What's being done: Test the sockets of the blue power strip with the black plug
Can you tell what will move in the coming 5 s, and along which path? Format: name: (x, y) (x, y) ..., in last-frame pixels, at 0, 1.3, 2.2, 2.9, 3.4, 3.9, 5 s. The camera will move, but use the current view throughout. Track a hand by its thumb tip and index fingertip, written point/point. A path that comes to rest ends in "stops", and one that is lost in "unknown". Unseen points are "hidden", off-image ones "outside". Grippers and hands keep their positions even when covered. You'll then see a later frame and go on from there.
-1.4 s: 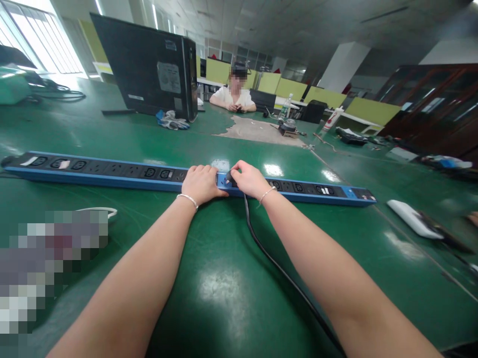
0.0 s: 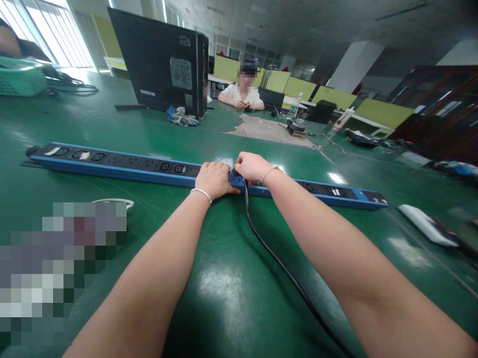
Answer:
black plug with cable: (238, 175) (238, 177) (238, 174) (233, 120) (191, 164) (190, 166) (231, 171)
left hand: (241, 189)/(229, 173) (239, 187)/(228, 172) (244, 170)/(239, 170) (242, 119)/(231, 118) (196, 161)/(190, 161) (199, 166)/(192, 163) (236, 166)/(230, 166)
right hand: (237, 168)/(235, 168) (245, 167)/(244, 172) (245, 193)/(251, 173) stops

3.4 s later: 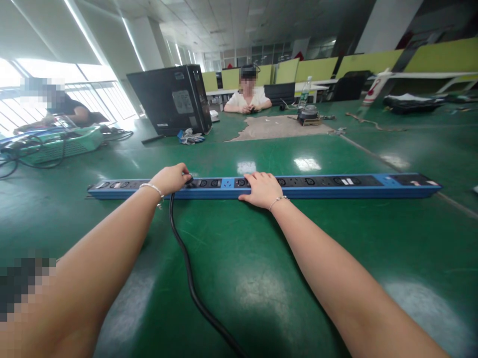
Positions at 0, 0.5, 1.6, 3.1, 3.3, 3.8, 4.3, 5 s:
black plug with cable: (186, 180) (186, 182) (221, 180) (247, 166) (263, 176) (264, 180) (267, 181) (269, 180)
left hand: (189, 177)/(187, 177) (192, 180)/(189, 178) (224, 175)/(221, 175) (247, 164)/(244, 164) (264, 172)/(262, 172) (265, 173)/(263, 170) (269, 176)/(265, 173) (257, 184)/(252, 179)
right hand: (238, 197)/(245, 177) (238, 198)/(245, 177) (238, 198)/(244, 177) (282, 194)/(292, 175) (282, 194)/(292, 175) (282, 194)/(292, 175) (283, 194)/(292, 175) (267, 178)/(267, 175)

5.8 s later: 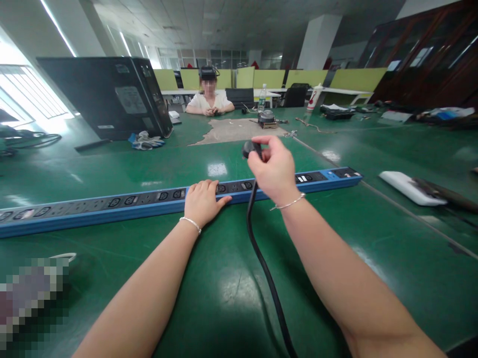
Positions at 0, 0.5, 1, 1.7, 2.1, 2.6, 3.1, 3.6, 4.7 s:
black plug with cable: (252, 150) (289, 174) (288, 177) (320, 157) (325, 170) (324, 171) (325, 172) stops
right hand: (251, 157)/(251, 145) (290, 173)/(285, 171) (287, 177)/(283, 174) (319, 159)/(323, 149) (324, 169)/(324, 167) (322, 169)/(326, 169) (321, 171)/(325, 173) (320, 171)/(324, 171) (323, 171)/(328, 172)

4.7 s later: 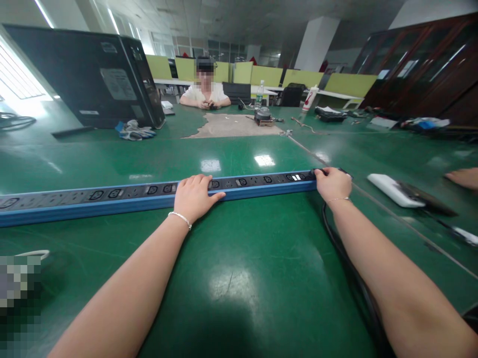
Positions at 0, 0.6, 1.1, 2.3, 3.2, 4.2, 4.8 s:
black plug with cable: (317, 175) (342, 146) (327, 171) (320, 170) (315, 173) (317, 174) (319, 174)
right hand: (317, 171)/(321, 172) (346, 143)/(352, 146) (325, 169)/(330, 171) (318, 168)/(322, 171) (313, 169)/(318, 172) (315, 171)/(321, 173) (317, 170)/(323, 173)

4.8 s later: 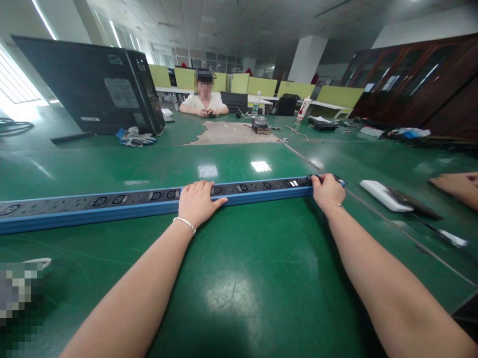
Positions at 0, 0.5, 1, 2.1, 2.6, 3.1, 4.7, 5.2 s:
black plug with cable: (316, 180) (318, 162) (283, 180) (285, 155) (234, 183) (233, 188) (191, 187) (192, 187)
left hand: (226, 198)/(214, 184) (226, 198)/(215, 184) (226, 198)/(215, 184) (226, 198)/(214, 184) (225, 199)/(214, 184) (225, 197)/(214, 185) (195, 205)/(183, 190) (195, 204)/(182, 192)
right hand: (314, 177)/(320, 179) (320, 160)/(321, 165) (281, 177)/(284, 179) (282, 156)/(286, 155) (233, 179)/(233, 181) (229, 188)/(232, 183) (189, 182)/(186, 181) (189, 183)/(188, 185)

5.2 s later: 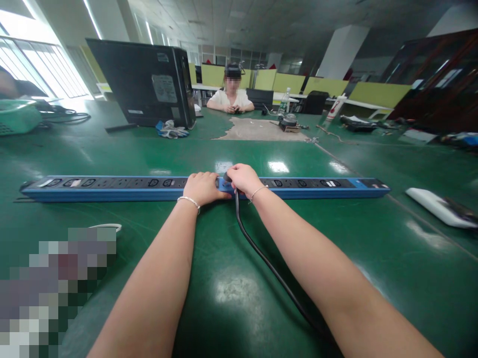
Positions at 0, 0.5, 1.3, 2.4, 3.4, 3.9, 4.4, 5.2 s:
black plug with cable: (229, 178) (226, 181) (227, 181) (224, 182) (234, 128) (178, 176) (179, 179) (179, 169)
left hand: (231, 194)/(218, 183) (230, 193)/(217, 183) (218, 168)/(218, 171) (228, 178)/(227, 175) (235, 125)/(226, 126) (181, 173)/(176, 172) (184, 178)/(179, 176) (183, 166)/(177, 165)

